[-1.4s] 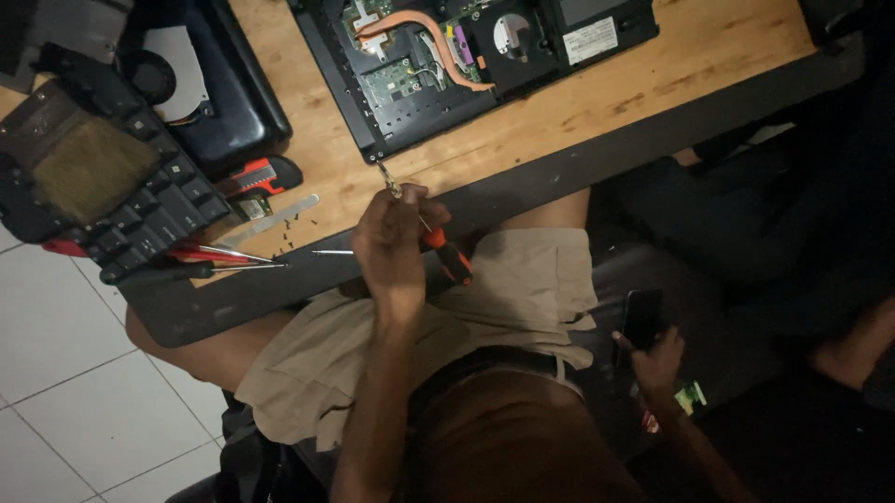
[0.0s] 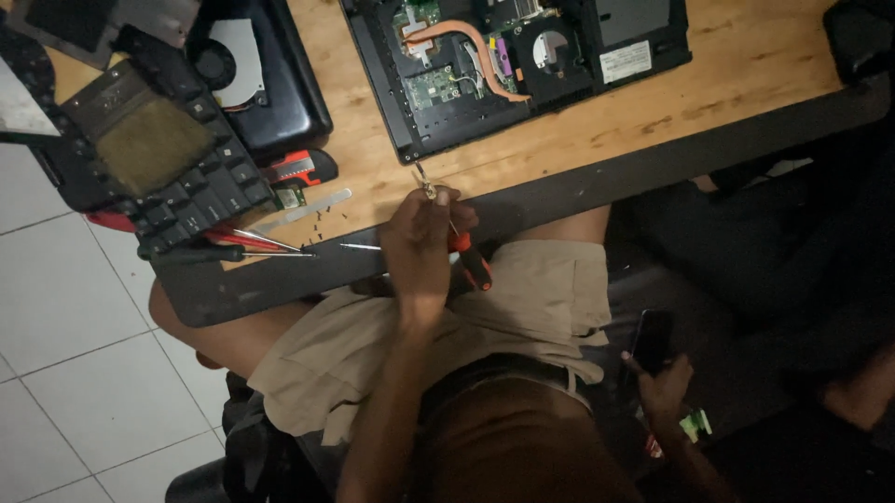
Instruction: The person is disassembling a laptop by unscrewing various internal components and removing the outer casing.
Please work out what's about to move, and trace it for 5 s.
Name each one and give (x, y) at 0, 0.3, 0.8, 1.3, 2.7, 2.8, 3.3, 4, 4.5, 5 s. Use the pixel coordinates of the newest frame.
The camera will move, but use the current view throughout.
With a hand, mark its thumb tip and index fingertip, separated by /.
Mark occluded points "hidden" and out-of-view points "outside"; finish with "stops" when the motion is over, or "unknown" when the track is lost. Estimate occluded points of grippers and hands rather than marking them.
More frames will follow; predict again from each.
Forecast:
orange and black screwdriver: (459, 240) (460, 239) (524, 245) (500, 234) (458, 232) (454, 238) (456, 256) (573, 103) (565, 108) (564, 109)
left hand: (441, 194)/(461, 197) (442, 190)/(462, 202) (526, 194)/(533, 206) (445, 208)/(448, 205) (336, 223)/(329, 209) (338, 220)/(330, 208) (377, 220)/(393, 235) (383, 202)/(386, 189) (487, 131)/(487, 109) (489, 154)/(493, 144)
right hand: (625, 361)/(670, 355) (628, 354)/(690, 355) (514, 270)/(505, 263) (507, 246)/(502, 248) (466, 246)/(456, 251) (461, 254)/(452, 254) (471, 264)/(460, 272) (553, 126)/(566, 94) (539, 124)/(554, 95) (541, 123)/(551, 109)

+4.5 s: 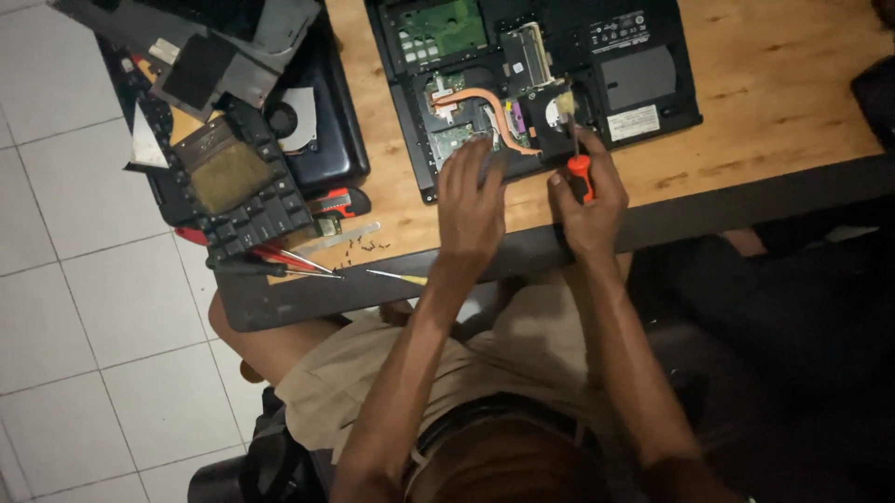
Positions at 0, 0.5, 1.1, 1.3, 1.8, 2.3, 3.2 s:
orange and black screwdriver: (578, 162) (576, 163) (524, 200) (516, 190) (520, 178) (529, 175) (549, 172)
left hand: (505, 180)/(506, 161) (501, 198)/(506, 190) (447, 206)/(451, 193) (420, 207)/(422, 181) (462, 214)/(468, 195) (478, 193)/(474, 193) (475, 213)/(478, 208)
right hand: (554, 175)/(567, 150) (555, 174)/(564, 163) (511, 197)/(519, 184) (522, 198)/(523, 180) (512, 186)/(520, 180) (520, 188)/(531, 180) (529, 187)/(537, 178)

